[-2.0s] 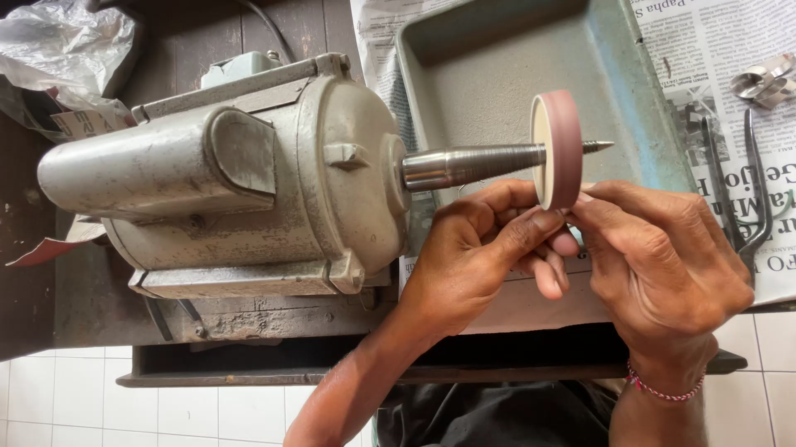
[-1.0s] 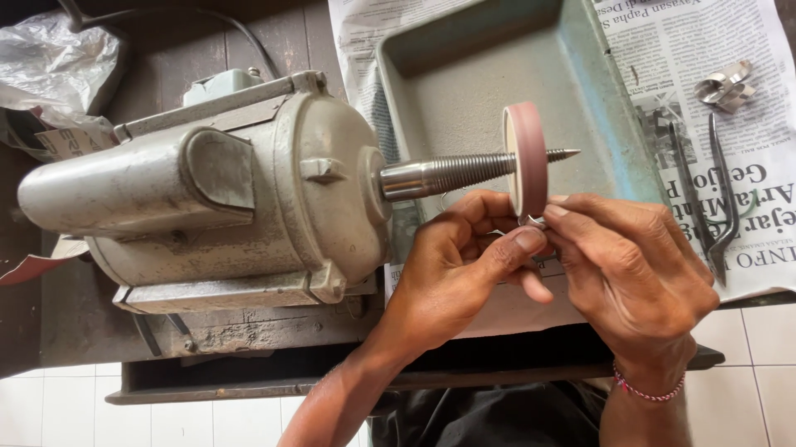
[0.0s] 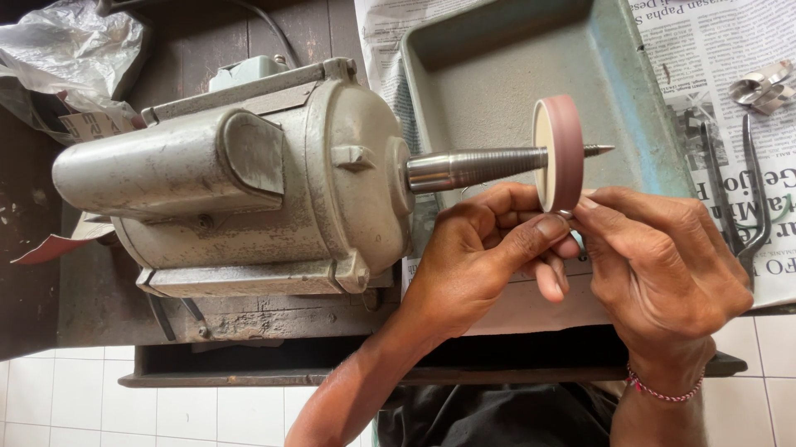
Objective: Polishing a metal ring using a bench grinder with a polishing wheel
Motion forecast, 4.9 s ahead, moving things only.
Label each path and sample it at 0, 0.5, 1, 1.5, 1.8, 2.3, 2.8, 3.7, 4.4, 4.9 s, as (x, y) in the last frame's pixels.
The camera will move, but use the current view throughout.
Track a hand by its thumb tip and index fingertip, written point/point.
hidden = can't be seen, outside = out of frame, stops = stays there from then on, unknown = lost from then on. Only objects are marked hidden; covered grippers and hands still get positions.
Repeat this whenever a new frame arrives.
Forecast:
silver ring with a square face: (566, 214) (566, 213) (576, 244) (579, 252) (576, 244) (565, 231) (562, 224) hidden (567, 225) (558, 231)
left hand: (559, 219)/(567, 222) (560, 217)/(570, 217) (574, 274)/(579, 238) (579, 280)/(575, 237) (580, 279)/(575, 237) (576, 260)/(553, 230) (568, 242)/(549, 217) (562, 217)/(568, 206) (570, 248)/(553, 227) (562, 253)/(542, 220)
right hand: (580, 208)/(586, 206) (578, 204)/(583, 206) (613, 250)/(603, 253) (612, 254)/(605, 261) (585, 249)/(598, 252) (586, 233)/(586, 239) (598, 226)/(587, 227) (582, 203)/(586, 205) (600, 228)/(595, 228) (603, 232)/(597, 229)

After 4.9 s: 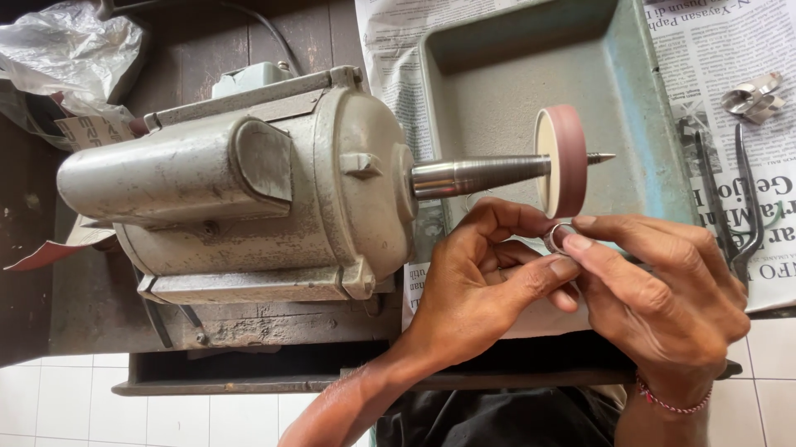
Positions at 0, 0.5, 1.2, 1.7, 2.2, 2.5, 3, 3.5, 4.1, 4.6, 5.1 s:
silver ring with a square face: (562, 238) (570, 234) (567, 227) (568, 224) (570, 226) (570, 236) (580, 246) (577, 234) stops
left hand: (566, 260)/(545, 228) (565, 242)/(553, 217) (571, 237)/(573, 221) (568, 232)/(571, 220) (571, 235)/(568, 218) (574, 266)/(580, 243) (575, 270)/(590, 236) (570, 260)/(555, 229) (570, 238)/(572, 223) (568, 230)/(570, 216) (572, 240)/(583, 229)
right hand: (606, 240)/(600, 237) (631, 217)/(629, 213) (589, 222)/(586, 222) (587, 215)/(588, 216) (591, 220)/(586, 217) (597, 241)/(592, 241) (616, 256)/(596, 250) (600, 242)/(601, 238) (591, 225)/(592, 220) (588, 218)/(589, 214) (595, 227)/(596, 223)

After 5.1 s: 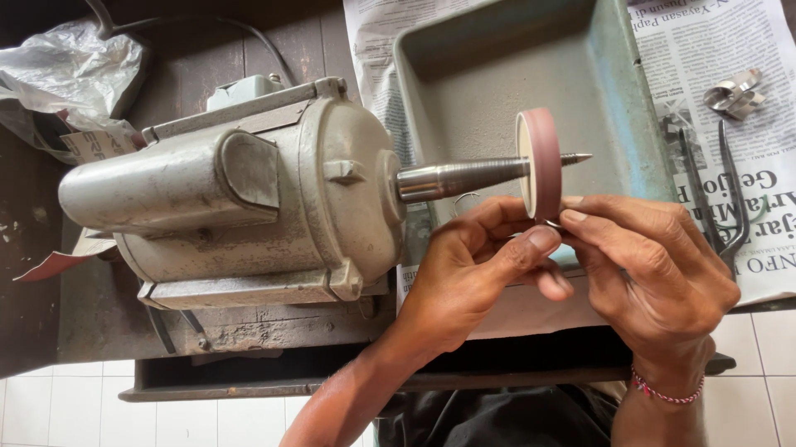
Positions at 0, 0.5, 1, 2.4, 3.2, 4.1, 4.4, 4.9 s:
left hand: (552, 235)/(563, 224) (554, 244)/(552, 221) (551, 230)/(558, 215) (556, 243)/(557, 220) (550, 229)/(557, 215) (561, 252)/(544, 237) (557, 245)/(552, 233) (562, 235)/(560, 226)

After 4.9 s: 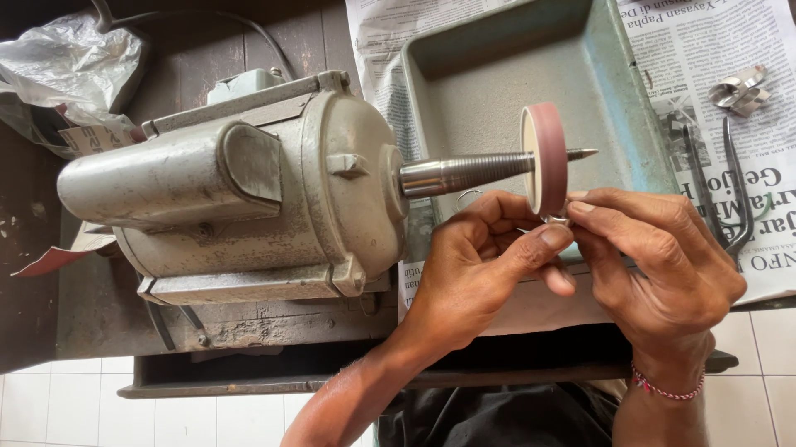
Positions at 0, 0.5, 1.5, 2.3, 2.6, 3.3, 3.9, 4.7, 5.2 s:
silver ring with a square face: (558, 221) (556, 216) hidden (567, 224) (565, 224) (559, 218) (555, 216) (567, 234) (574, 246)
left hand: (566, 232)/(564, 222) (559, 225)/(557, 216) (552, 219)/(555, 211) (542, 225)/(549, 224) (568, 249)/(569, 228) (567, 232)/(565, 220) (558, 223)/(561, 215) (547, 217)/(559, 209) (577, 276)/(581, 240)
right hand: (578, 210)/(583, 211) (575, 204)/(578, 206) (568, 199)/(574, 197) (586, 228)/(587, 224) (586, 222)/(586, 224) (583, 203)/(576, 205) (577, 199)/(573, 201) (571, 196)/(572, 199) (603, 252)/(601, 255)

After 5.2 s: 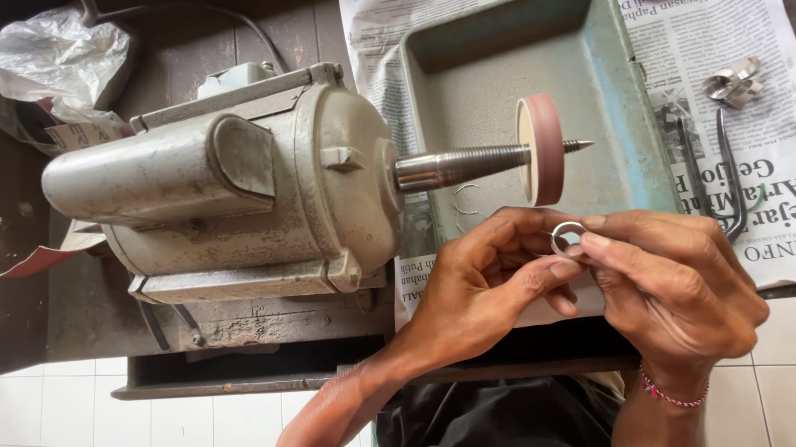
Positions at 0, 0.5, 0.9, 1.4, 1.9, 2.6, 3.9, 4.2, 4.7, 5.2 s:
silver ring with a square face: (568, 238) (568, 243) (562, 238) (554, 218) (545, 213) (551, 208) (564, 239) (564, 238) (562, 236) (554, 236)
left hand: (571, 269)/(575, 232) (568, 272)/(575, 235) (564, 263)/(566, 236) (551, 241)/(555, 222) (545, 221)/(557, 225) (539, 210)/(560, 216) (559, 263)/(573, 218) (557, 266)/(569, 213) (554, 259)/(569, 223) (553, 262)/(553, 224)
right hand: (598, 244)/(596, 247) (606, 248)/(597, 239) (599, 245)/(590, 240) (588, 235)/(579, 217) (573, 209)/(577, 206) (562, 196)/(574, 196) (594, 249)/(608, 239) (593, 244)/(603, 238) (590, 240)/(597, 234) (582, 236)/(581, 236)

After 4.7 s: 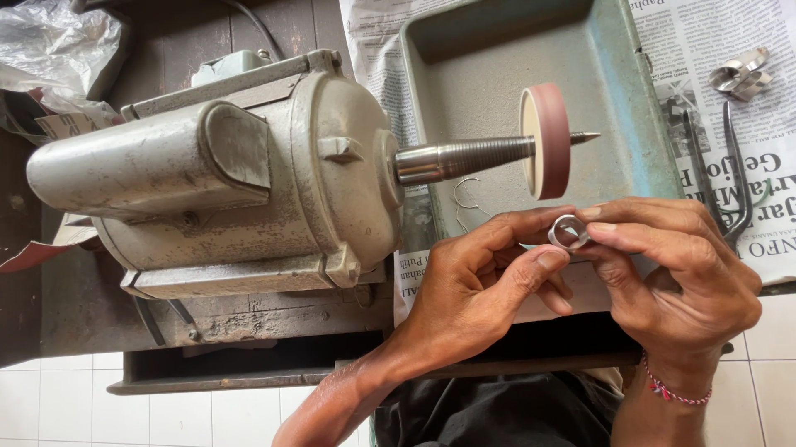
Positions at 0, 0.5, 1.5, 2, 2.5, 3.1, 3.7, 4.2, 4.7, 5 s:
silver ring with a square face: (568, 232) (560, 233) (544, 229) (528, 231) (530, 232) (526, 214) (531, 226) (534, 235) (527, 223) (527, 219)
left hand: (560, 256)/(576, 219) (559, 259)/(559, 220) (546, 253)/(536, 219) (530, 254)/(519, 219) (530, 256)/(522, 219) (527, 238)/(518, 204) (526, 248)/(520, 208) (530, 256)/(522, 212) (526, 247)/(519, 204) (526, 243)/(520, 205)
right hand: (597, 237)/(604, 230) (589, 233)/(588, 233) (563, 236)/(554, 234) (554, 245)/(544, 238) (556, 251)/(557, 251) (555, 218)/(545, 221) (548, 231)/(543, 229) (552, 237)/(545, 237) (545, 235)/(539, 230) (546, 226)/(540, 226)

